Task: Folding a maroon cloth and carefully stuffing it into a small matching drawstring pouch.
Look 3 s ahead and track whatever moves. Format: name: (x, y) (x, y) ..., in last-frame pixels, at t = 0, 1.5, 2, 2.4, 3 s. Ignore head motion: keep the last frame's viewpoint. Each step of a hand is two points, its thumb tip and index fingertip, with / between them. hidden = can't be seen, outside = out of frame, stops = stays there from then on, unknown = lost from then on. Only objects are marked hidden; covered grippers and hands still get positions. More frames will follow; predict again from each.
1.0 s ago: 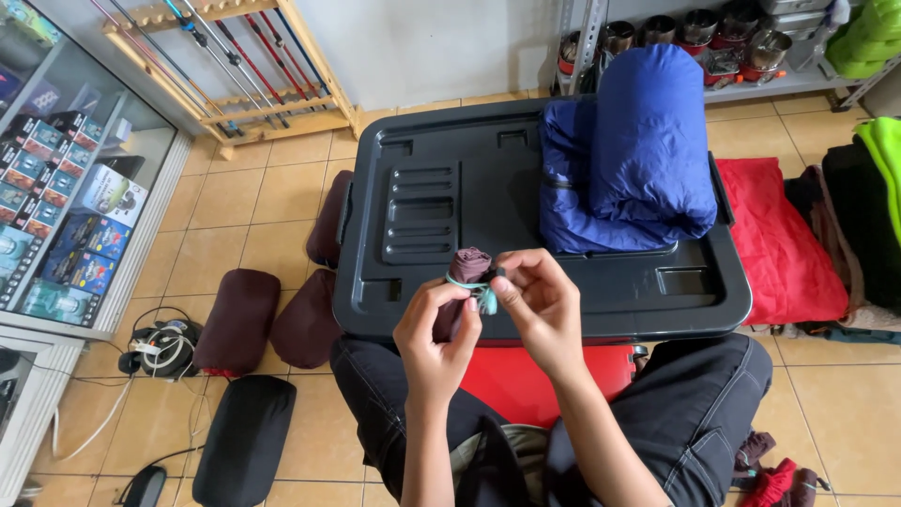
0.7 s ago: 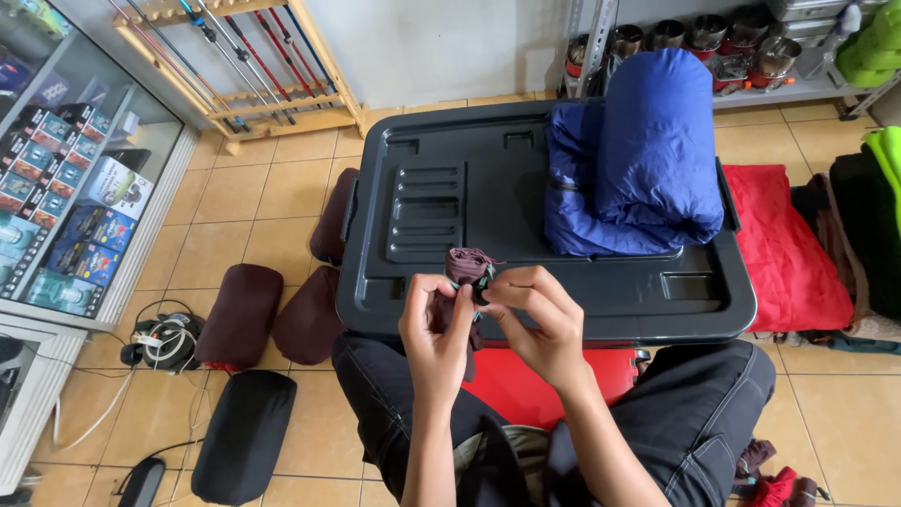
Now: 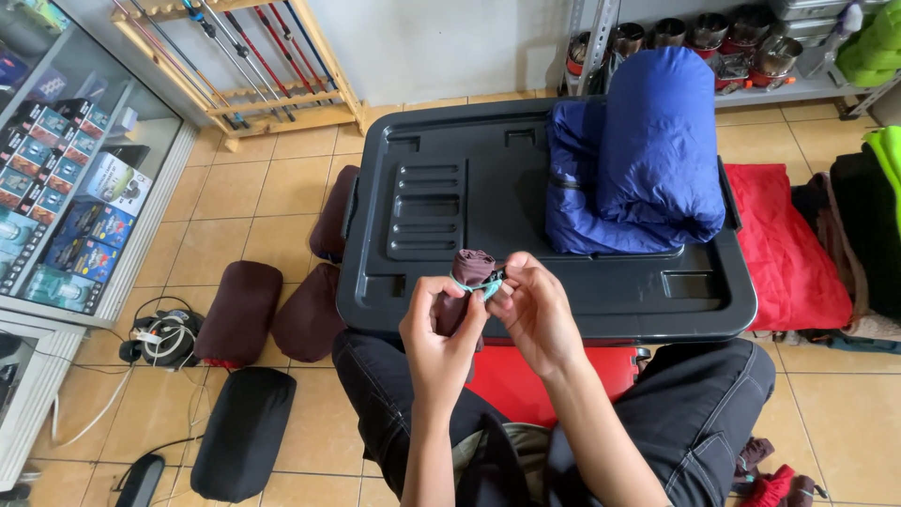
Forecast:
small maroon drawstring pouch with teal cord: (465, 287) (442, 283) (415, 298) (428, 294) (467, 282)
left hand: (480, 294)/(465, 300) (449, 283)/(447, 259) (372, 283)/(379, 278) (379, 271)/(383, 261) (425, 265)/(424, 241)
right hand: (514, 265)/(511, 264) (460, 303)/(467, 267) (445, 302)/(445, 300) (458, 294)/(454, 301) (496, 305)/(489, 275)

